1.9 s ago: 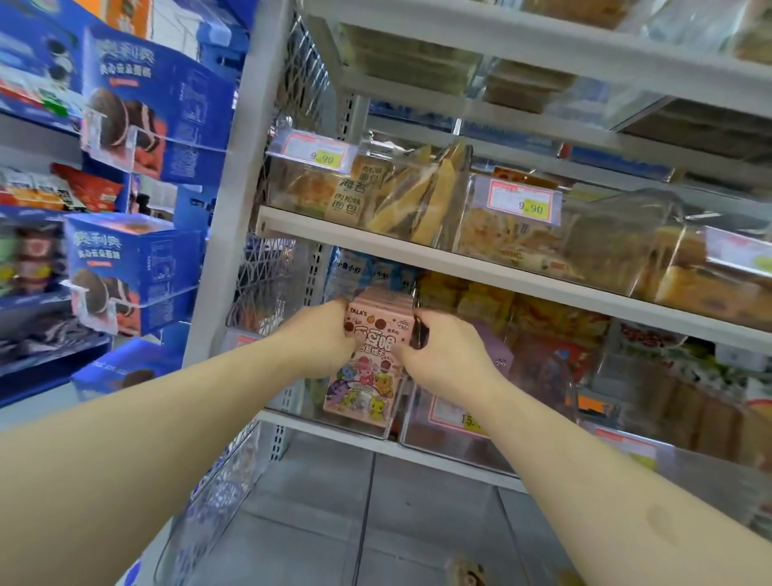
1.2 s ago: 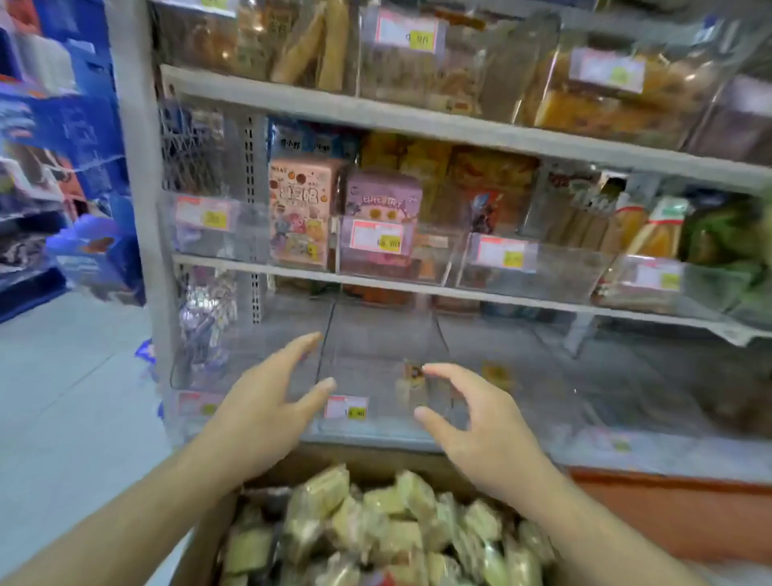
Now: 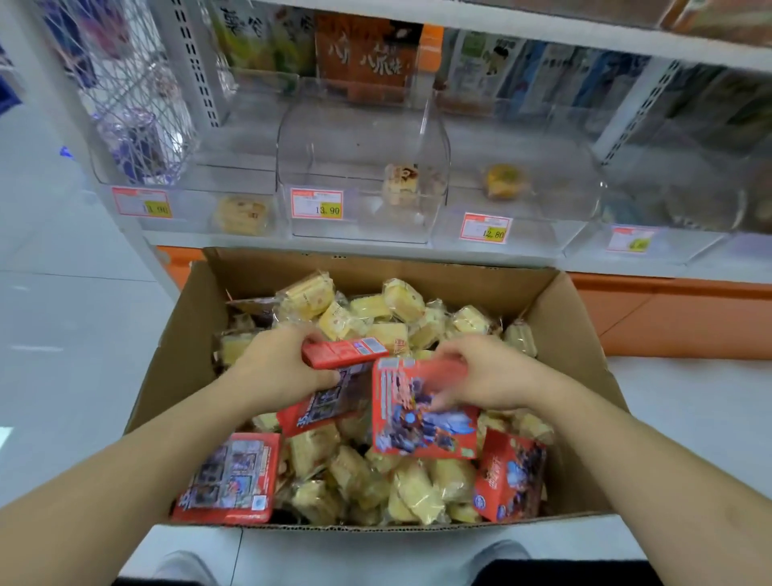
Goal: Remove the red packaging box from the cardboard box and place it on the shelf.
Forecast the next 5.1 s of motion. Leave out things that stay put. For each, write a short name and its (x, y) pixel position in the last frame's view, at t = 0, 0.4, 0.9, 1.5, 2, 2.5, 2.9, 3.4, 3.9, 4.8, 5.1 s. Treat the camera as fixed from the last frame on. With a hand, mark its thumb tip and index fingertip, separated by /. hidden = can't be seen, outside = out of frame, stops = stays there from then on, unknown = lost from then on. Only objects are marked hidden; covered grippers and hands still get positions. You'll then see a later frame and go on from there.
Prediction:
red Ultraman cookie box: (332, 384) (323, 290) (333, 310) (324, 323) (343, 294) (334, 275) (373, 236) outside outside outside hidden
red Ultraman cookie box: (422, 407) (472, 318) (479, 326) (423, 338) (385, 346) (407, 307) (452, 277) outside outside outside outside
left hand: (338, 376)/(325, 347) (293, 309)/(322, 264) (329, 340)/(323, 268) (345, 300)/(341, 267) (389, 348)/(372, 257) (396, 313)/(384, 226) (431, 272)/(415, 169) outside outside outside outside
right hand: (432, 409)/(436, 377) (486, 313)/(491, 289) (496, 273)/(478, 278) (425, 312)/(427, 257) (396, 294)/(387, 228) (482, 256)/(455, 226) (514, 257)/(519, 157) outside outside outside outside

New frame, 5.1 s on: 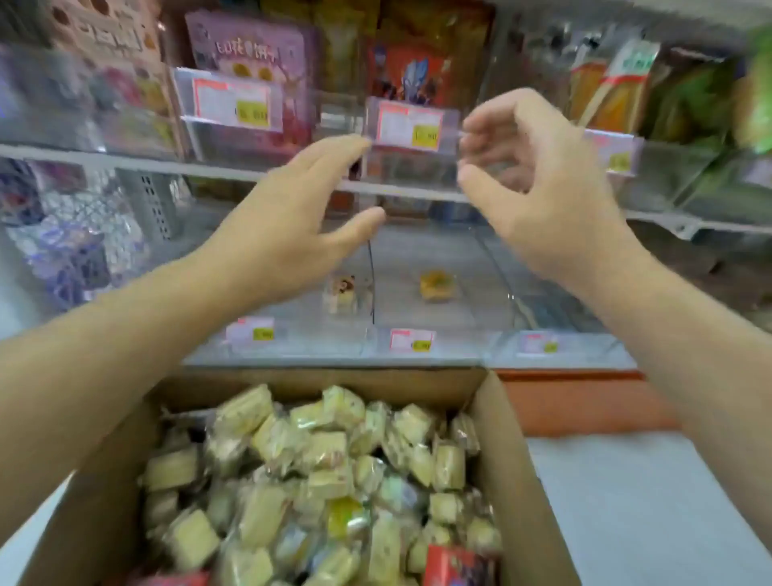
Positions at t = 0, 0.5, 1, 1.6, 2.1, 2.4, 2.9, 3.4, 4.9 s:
red Ultraman cookie box: (458, 568) outside (233, 486) outside (38, 433) (127, 393) (242, 417) (214, 411) (569, 32)
red Ultraman cookie box: (171, 580) (171, 580) (171, 580) outside (172, 537) (328, 415) (310, 401) (306, 410) (496, 186)
left hand: (381, 211)/(367, 136) (298, 562)/(303, 490) (208, 517)/(228, 461) outside (45, 419)/(42, 404) (136, 365)/(128, 361) (261, 381)/(274, 377) (280, 435)/(260, 369) (372, 241)/(357, 92)
right hand: (463, 171)/(471, 137) (462, 573)/(422, 548) (295, 461)/(287, 430) outside (201, 530)/(198, 497) (348, 400)/(360, 387) (300, 434)/(308, 369) (345, 389)/(374, 329) (525, 206)/(602, 54)

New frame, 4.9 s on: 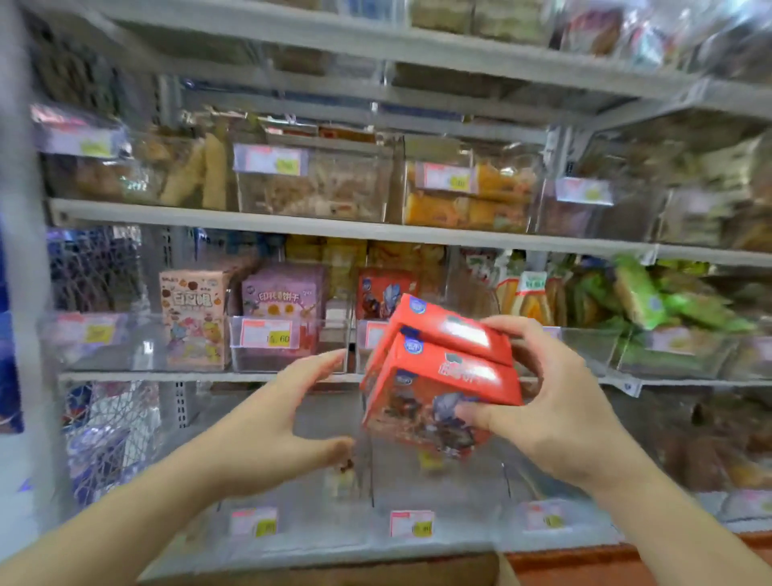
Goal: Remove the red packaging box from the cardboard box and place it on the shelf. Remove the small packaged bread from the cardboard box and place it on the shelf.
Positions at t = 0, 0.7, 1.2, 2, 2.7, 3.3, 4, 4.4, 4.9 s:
red Ultraman cookie box: (449, 332) (401, 256) (386, 278) (385, 283) hidden hidden hidden hidden hidden
red Ultraman cookie box: (440, 396) (403, 291) (389, 308) (393, 331) stops
left hand: (357, 448)/(346, 347) (369, 336)/(357, 276) (364, 341)/(356, 280) (365, 362)/(361, 305) outside outside outside outside outside
right hand: (451, 419)/(476, 330) (413, 310)/(423, 247) (391, 304)/(402, 274) (408, 315)/(431, 281) outside outside outside outside outside

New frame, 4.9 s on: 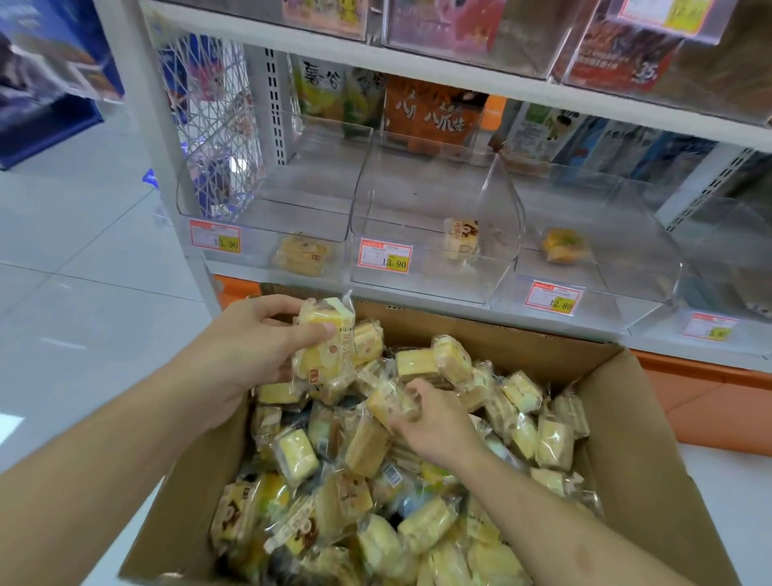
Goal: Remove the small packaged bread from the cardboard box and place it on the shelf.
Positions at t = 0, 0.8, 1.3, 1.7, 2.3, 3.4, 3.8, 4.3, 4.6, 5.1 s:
small wrapped yellow bread: (324, 342) (323, 326) (325, 326) (314, 310) (314, 328) (172, 194) (176, 199) stops
small wrapped yellow bread: (392, 405) (406, 368) (416, 352) (390, 370) (379, 356) (261, 177) (261, 184) stops
small wrapped yellow bread: (303, 255) (303, 255) (303, 255) (303, 255) (303, 255) (303, 255) (303, 255) (303, 255) (306, 255) (275, 219)
left hand: (337, 329)/(327, 315) (334, 305)/(340, 312) (331, 341)/(319, 303) (321, 279)/(328, 294) (369, 379)/(353, 341) (186, 199)/(175, 190) (189, 206)/(173, 193) (182, 196)/(171, 189) stops
right hand: (388, 414)/(403, 393) (418, 348)/(413, 324) (427, 328)/(425, 306) (399, 341)/(396, 320) (386, 327)/(384, 308) (255, 192)/(264, 172) (264, 191)/(263, 167) (290, 204)/(276, 182) (304, 243)/(282, 240) (296, 217)/(263, 202)

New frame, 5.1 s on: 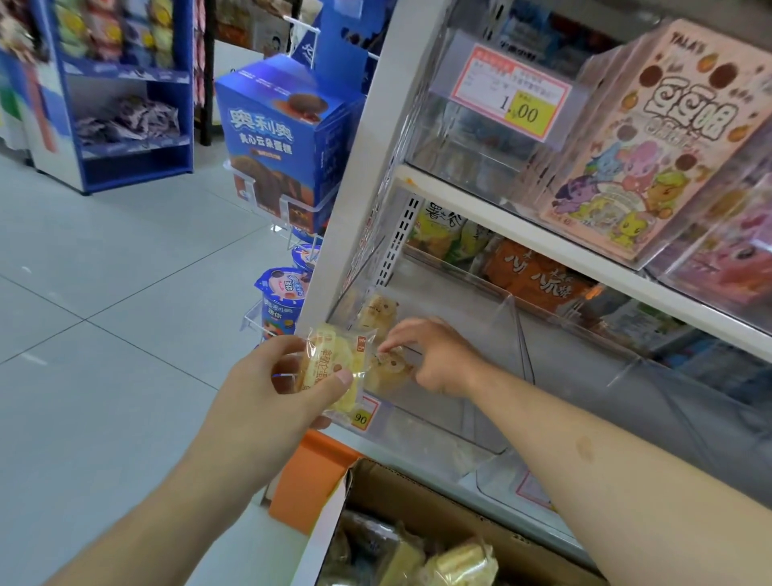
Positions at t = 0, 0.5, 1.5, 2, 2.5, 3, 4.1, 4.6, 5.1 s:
small wrapped yellow bread: (334, 369) (335, 374) (329, 372) (387, 375) (465, 360) (456, 346) stops
small wrapped yellow bread: (390, 369) (403, 362) (414, 335) hidden hidden hidden (418, 334) stops
left hand: (346, 369)/(319, 337) (349, 373)/(320, 338) (342, 379)/(316, 346) (402, 379)/(365, 309) (465, 416)/(493, 314) (459, 363)/(464, 326) outside/(530, 568) outside/(461, 553) outside
right hand: (414, 374)/(381, 345) (391, 370)/(401, 344) (410, 333)/(419, 317) (429, 341)/(408, 338) (494, 356)/(488, 337) (517, 348)/(516, 320) outside outside outside

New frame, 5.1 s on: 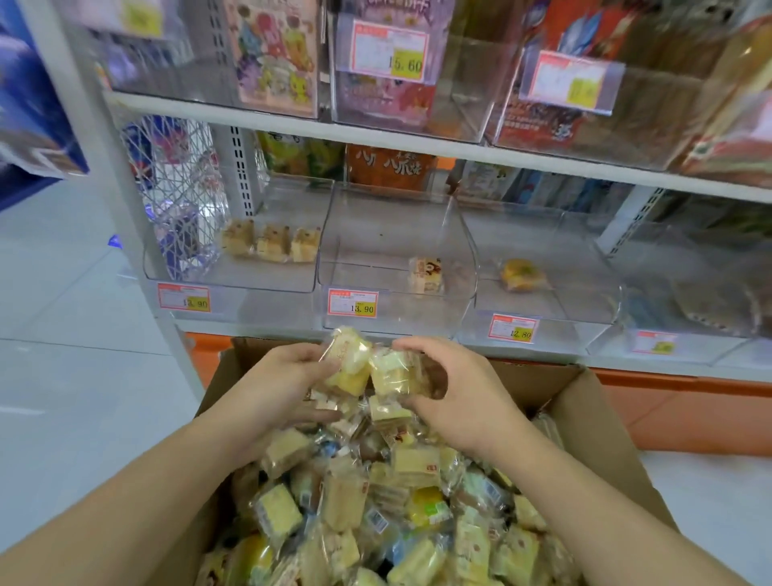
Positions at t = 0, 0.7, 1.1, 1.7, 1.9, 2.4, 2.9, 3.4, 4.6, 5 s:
small wrapped yellow bread: (346, 360) (317, 343) (225, 300) (162, 295) (166, 292) (198, 275) (247, 249) (258, 265) (265, 271) (265, 271)
small wrapped yellow bread: (397, 372) (360, 350) (282, 280) (220, 258) (221, 255) (220, 263) stops
small wrapped yellow bread: hidden hidden hidden hidden hidden hidden hidden hidden (388, 407) (398, 394)
left hand: (339, 364)/(345, 360) (336, 379)/(320, 339) (206, 301)/(210, 291) (137, 300)/(142, 287) (144, 298)/(148, 288) (172, 266)/(182, 269) (176, 281)/(169, 248) (177, 295)/(173, 256) (360, 423)/(362, 387) (386, 421)/(388, 384)
right hand: (403, 398)/(397, 339) (343, 396)/(352, 311) (269, 316)/(293, 248) (211, 280)/(219, 252) (220, 270)/(222, 240) (197, 267)/(197, 236) (238, 268)/(249, 232) (255, 273)/(259, 251) (397, 433)/(390, 386) (405, 387)/(403, 405)

